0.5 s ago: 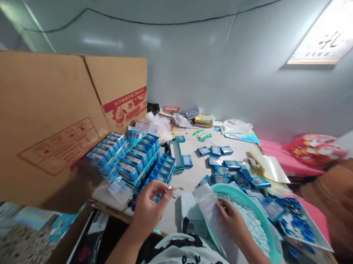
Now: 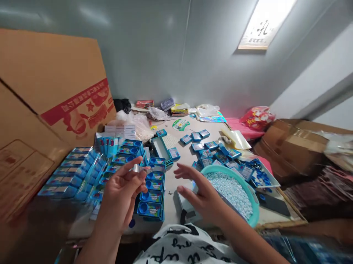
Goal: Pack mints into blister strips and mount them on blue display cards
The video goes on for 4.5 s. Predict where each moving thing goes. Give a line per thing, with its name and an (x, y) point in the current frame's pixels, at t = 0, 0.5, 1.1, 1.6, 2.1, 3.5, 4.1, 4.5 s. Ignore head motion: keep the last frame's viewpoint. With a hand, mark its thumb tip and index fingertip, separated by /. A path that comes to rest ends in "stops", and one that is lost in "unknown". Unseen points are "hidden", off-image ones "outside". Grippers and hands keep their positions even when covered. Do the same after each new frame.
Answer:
holographic sticker sheet: (227, 205) (227, 205) (227, 205) (223, 193) (314, 205) (272, 254) (254, 244) (245, 237)
small silver sticker: (138, 169) (132, 156) (130, 161) hidden hidden hidden hidden hidden
left hand: (146, 171)/(139, 158) (128, 152)/(128, 153) (124, 155)/(122, 144) unknown
right hand: (179, 187)/(178, 166) (138, 158)/(138, 163) (136, 160)/(147, 165) (212, 185)/(211, 176) (271, 211)/(266, 207) (212, 211)/(212, 221) (202, 208)/(202, 218) (200, 204)/(199, 212)

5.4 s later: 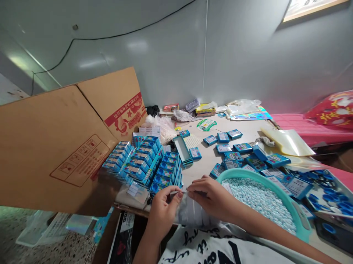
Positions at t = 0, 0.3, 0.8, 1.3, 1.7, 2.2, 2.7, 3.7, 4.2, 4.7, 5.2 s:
holographic sticker sheet: (200, 210) (201, 209) (202, 210) (201, 210) (201, 209) (201, 211) (200, 220) (202, 220) (196, 228) (193, 229) (201, 200)
left hand: (182, 192)/(183, 195) (180, 194)/(185, 183) (178, 198)/(185, 189) (177, 200)/(182, 191) (177, 201)/(183, 190) (177, 203)/(184, 195) (181, 199)/(186, 202) (177, 211)/(183, 197) (172, 216)/(178, 200) (168, 217)/(175, 204) (171, 206)/(176, 206)
right hand: (188, 193)/(198, 202) (189, 190)/(194, 199) (189, 190)/(187, 197) (187, 191)/(187, 199) (187, 192)/(187, 200) (188, 193)/(187, 202) (188, 199)/(196, 209) (189, 198)/(191, 208) (183, 203)/(186, 213) (179, 203)/(184, 215) (193, 177)/(191, 181)

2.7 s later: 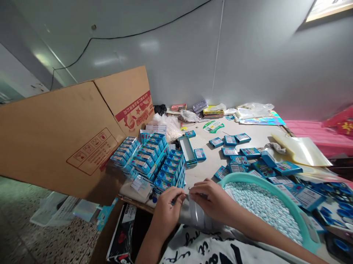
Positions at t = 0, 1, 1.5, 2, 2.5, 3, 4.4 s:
holographic sticker sheet: (202, 214) (204, 215) (198, 221) (194, 221) (204, 195) (238, 198) (218, 179)
small silver sticker: hidden hidden hidden hidden (180, 190) (147, 142) (158, 140)
left hand: (184, 194)/(189, 197) (180, 205)/(186, 192) (175, 208)/(182, 195) (170, 209)/(178, 198) (173, 200)/(179, 200) (149, 138)/(148, 140) (156, 136)/(155, 133)
right hand: (191, 194)/(198, 205) (192, 194)/(194, 203) (186, 198)/(188, 208) (182, 198)/(186, 209) (197, 174)/(195, 179) (228, 172)/(233, 168) (160, 138)/(166, 143)

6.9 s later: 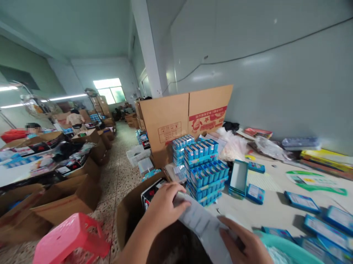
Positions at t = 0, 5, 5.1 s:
small silver sticker: hidden (199, 170) (201, 158)
left hand: (186, 203)/(186, 192) (197, 165)/(190, 157) (199, 153)/(192, 145)

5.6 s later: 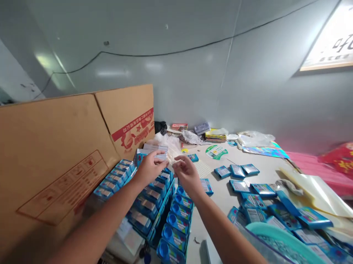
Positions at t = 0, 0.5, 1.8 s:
small silver sticker: (173, 161) (169, 166) (163, 175)
left hand: (169, 161)/(166, 152) (170, 160)/(169, 156) (142, 162)/(144, 161)
right hand: (173, 163)/(173, 160) (173, 166)/(174, 171) (175, 172)/(181, 173)

